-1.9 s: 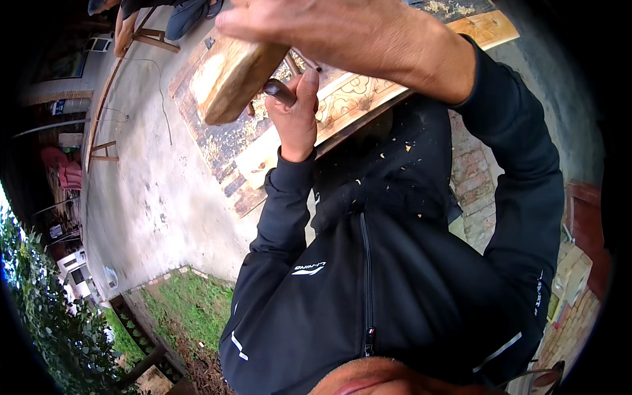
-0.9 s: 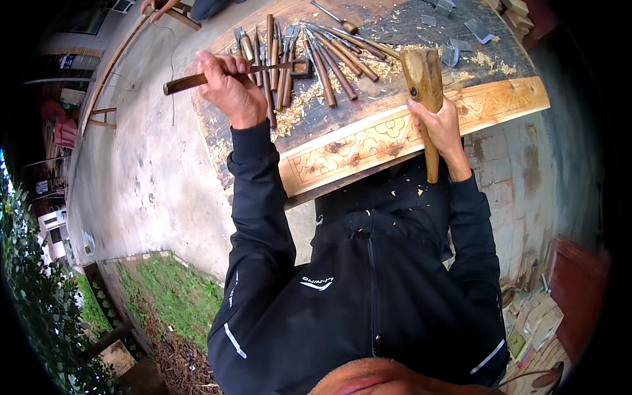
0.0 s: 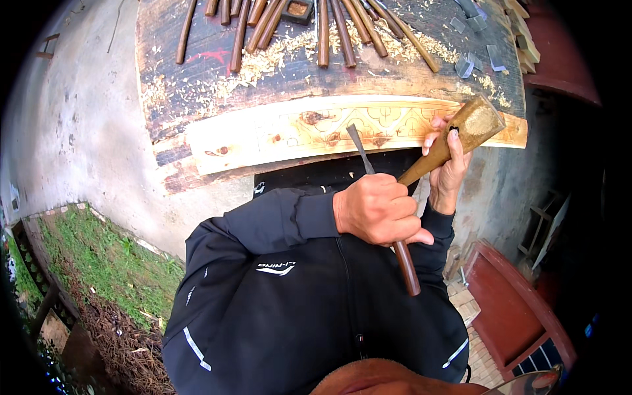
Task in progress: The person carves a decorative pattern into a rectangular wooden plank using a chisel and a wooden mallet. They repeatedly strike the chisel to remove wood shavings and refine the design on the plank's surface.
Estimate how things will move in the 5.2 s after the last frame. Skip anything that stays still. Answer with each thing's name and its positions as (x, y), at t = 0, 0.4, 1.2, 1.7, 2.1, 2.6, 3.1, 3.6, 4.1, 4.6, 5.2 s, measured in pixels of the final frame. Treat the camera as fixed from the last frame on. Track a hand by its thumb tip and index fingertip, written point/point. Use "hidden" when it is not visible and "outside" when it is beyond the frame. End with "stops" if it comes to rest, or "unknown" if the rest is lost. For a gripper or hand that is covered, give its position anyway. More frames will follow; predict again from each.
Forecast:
wooden mallet: (462, 133) (458, 128) (460, 127) (461, 123) (461, 123) (463, 119) (477, 107) (478, 107) (493, 122) (542, 118) (551, 142)
chisel with dark wooden handle: (387, 212) (382, 201) (390, 198) (397, 189) (397, 191) (404, 176) (422, 125) (419, 121) (420, 121) (413, 121) (416, 134)
left hand: (428, 239)/(389, 222) (425, 218)/(382, 207) (435, 208)/(391, 201) (440, 199)/(404, 188) (439, 199)/(403, 192) (452, 181)/(414, 172) (447, 128)/(430, 119) (440, 120)/(426, 112) (445, 125)/(432, 112) (443, 111)/(419, 115) (450, 127)/(422, 134)
right hand: (452, 130)/(447, 117) (449, 124)/(442, 115) (448, 124)/(441, 114) (449, 124)/(441, 114) (448, 124)/(442, 115) (451, 123)/(444, 114) (457, 129)/(451, 118) (454, 126)/(451, 114) (474, 124)/(476, 110) (519, 118)/(543, 97) (523, 137)/(547, 121)

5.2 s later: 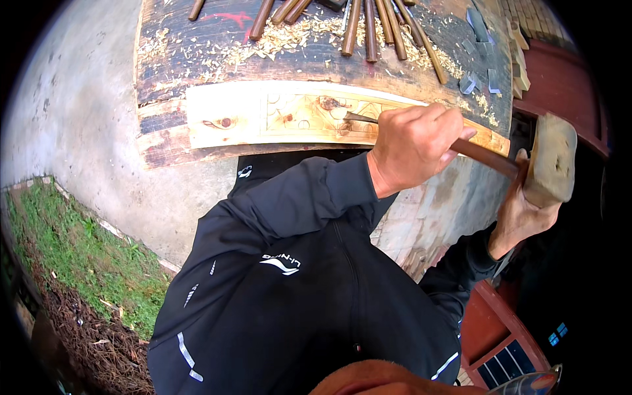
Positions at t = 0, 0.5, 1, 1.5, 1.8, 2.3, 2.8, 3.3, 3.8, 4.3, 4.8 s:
wooden mallet: (546, 166) (563, 268) (550, 225) (566, 282) (520, 227) (561, 296) (496, 235) (505, 234) stops
chisel with dark wooden handle: (436, 138) (428, 153) (408, 188) (420, 163) (411, 172) (418, 164) (411, 167) (382, 216) (381, 200) stops
left hand: (467, 137)/(444, 139) (463, 138)/(426, 146) (445, 189)/(411, 181) (453, 154)/(418, 165) (451, 159)/(412, 166) (448, 164)/(423, 168) (452, 164)/(407, 169) (422, 235)/(381, 215) (421, 212)/(382, 200) (418, 213)/(385, 201) (419, 217)/(385, 204)
right hand: (523, 158)/(545, 148) (571, 260)/(589, 246) (518, 179)/(545, 177) (566, 250)/(585, 242) (520, 186)/(554, 190) (567, 282)/(590, 275) (526, 209)/(552, 206) (472, 198)/(502, 193) (467, 190)/(497, 183) stops

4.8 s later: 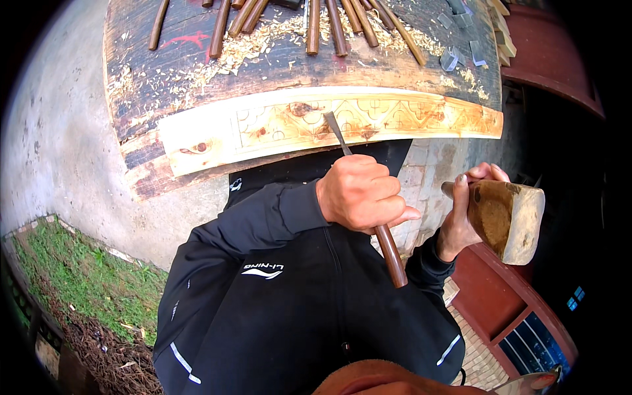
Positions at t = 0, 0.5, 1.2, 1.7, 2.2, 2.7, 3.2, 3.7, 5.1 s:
wooden mallet: (504, 217) (507, 232) (523, 237) (510, 259) (537, 267) (537, 231) (557, 244) (571, 237) (529, 86)
chisel with dark wooden handle: (369, 197) (386, 190) (404, 150) (384, 190) (415, 160) (405, 174) (425, 137) (425, 128) (426, 91)
left hand: (410, 213)/(371, 205) (427, 190)/(387, 187) (440, 129)/(400, 145) (426, 198)/(376, 186) (456, 159)/(412, 161) (437, 190)/(398, 178) (460, 130)/(423, 142) (454, 122)/(433, 128) (452, 80)/(428, 91)
right hand: (458, 176)/(491, 164) (470, 184)/(502, 173) (541, 213)/(576, 205) (503, 189)/(537, 190) (517, 199)/(551, 206) (507, 179)/(534, 175) (533, 187)/(564, 193) (561, 186)/(583, 185) (512, 101)/(530, 89)

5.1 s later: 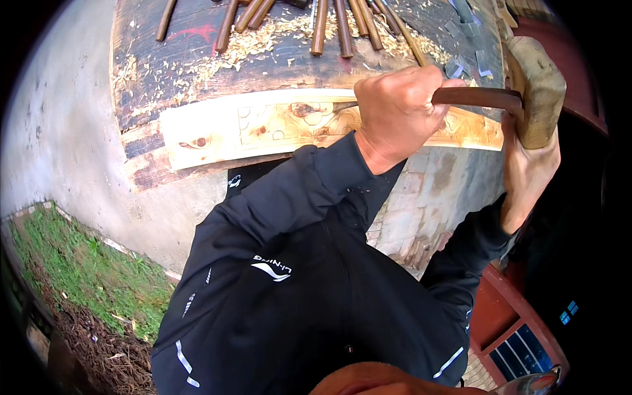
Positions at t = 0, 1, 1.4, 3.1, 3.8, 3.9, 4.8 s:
wooden mallet: (533, 97) (530, 107) (470, 128) (439, 154) (435, 136) (432, 134) (400, 109)
chisel with dark wooden handle: (430, 96) (428, 106) (405, 175) (247, 150) (177, 123) (177, 114) (182, 139)
wooden plank with carved pattern: (336, 118) (336, 118) (336, 118) (367, 117) (345, 116) stops
left hand: (456, 86)/(432, 96) (455, 109)/(428, 116) (445, 150)/(399, 143) (268, 150)/(270, 89) (162, 143)/(208, 79) (143, 135)/(207, 66) (95, 127)/(175, 136)
right hand: (516, 111)/(534, 101) (509, 120)/(529, 114) (450, 121)/(450, 111) (423, 144)/(423, 144) (418, 131)/(415, 129) (413, 129)/(410, 127) (376, 124)/(395, 113)

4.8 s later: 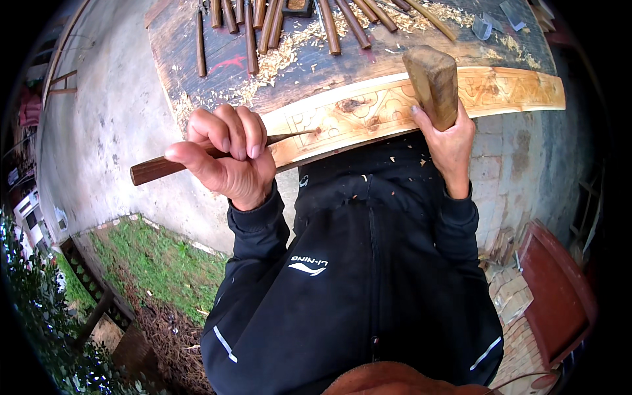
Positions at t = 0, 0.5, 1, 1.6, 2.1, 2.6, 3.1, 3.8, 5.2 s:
wooden mallet: (434, 87) (438, 88) (438, 87) (439, 85) (412, 71) (164, 286) (179, 277) (103, 144) hidden
chisel with dark wooden handle: (222, 153) (226, 138) (228, 135) (229, 133) (243, 155) (207, 162) (213, 155) (260, 114) (263, 107)
left hand: (157, 155)/(219, 152) (169, 132)/(221, 130) (171, 130)/(223, 131) (174, 126)/(222, 131) (212, 127)/(255, 146) (227, 107)/(250, 123) (238, 112)/(231, 96) (268, 63)/(278, 104) (281, 62)/(285, 108)

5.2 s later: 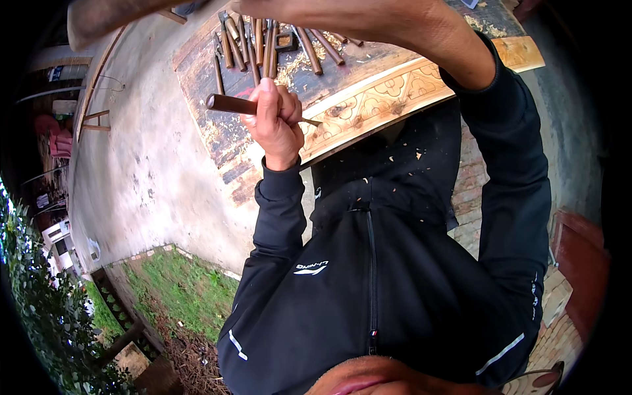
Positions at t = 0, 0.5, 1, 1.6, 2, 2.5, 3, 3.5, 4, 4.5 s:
wooden mallet: (123, 14) (247, 39) (335, 6) outside (339, 20) (392, 9) (479, 67) (486, 71) stops
chisel with dark wooden handle: (259, 109) (280, 93) (298, 58) (285, 89) (324, 75) (311, 77) (395, 155) (394, 129) (396, 126) (397, 122)
left hand: (265, 77)/(275, 109) (298, 67)/(301, 96) (308, 61)/(310, 89) (309, 67)/(305, 100) (354, 70)/(347, 92) (324, 69)/(330, 83) (425, 142)/(391, 150) (425, 116)/(398, 131) (423, 111)/(400, 128) (421, 107)/(402, 123)

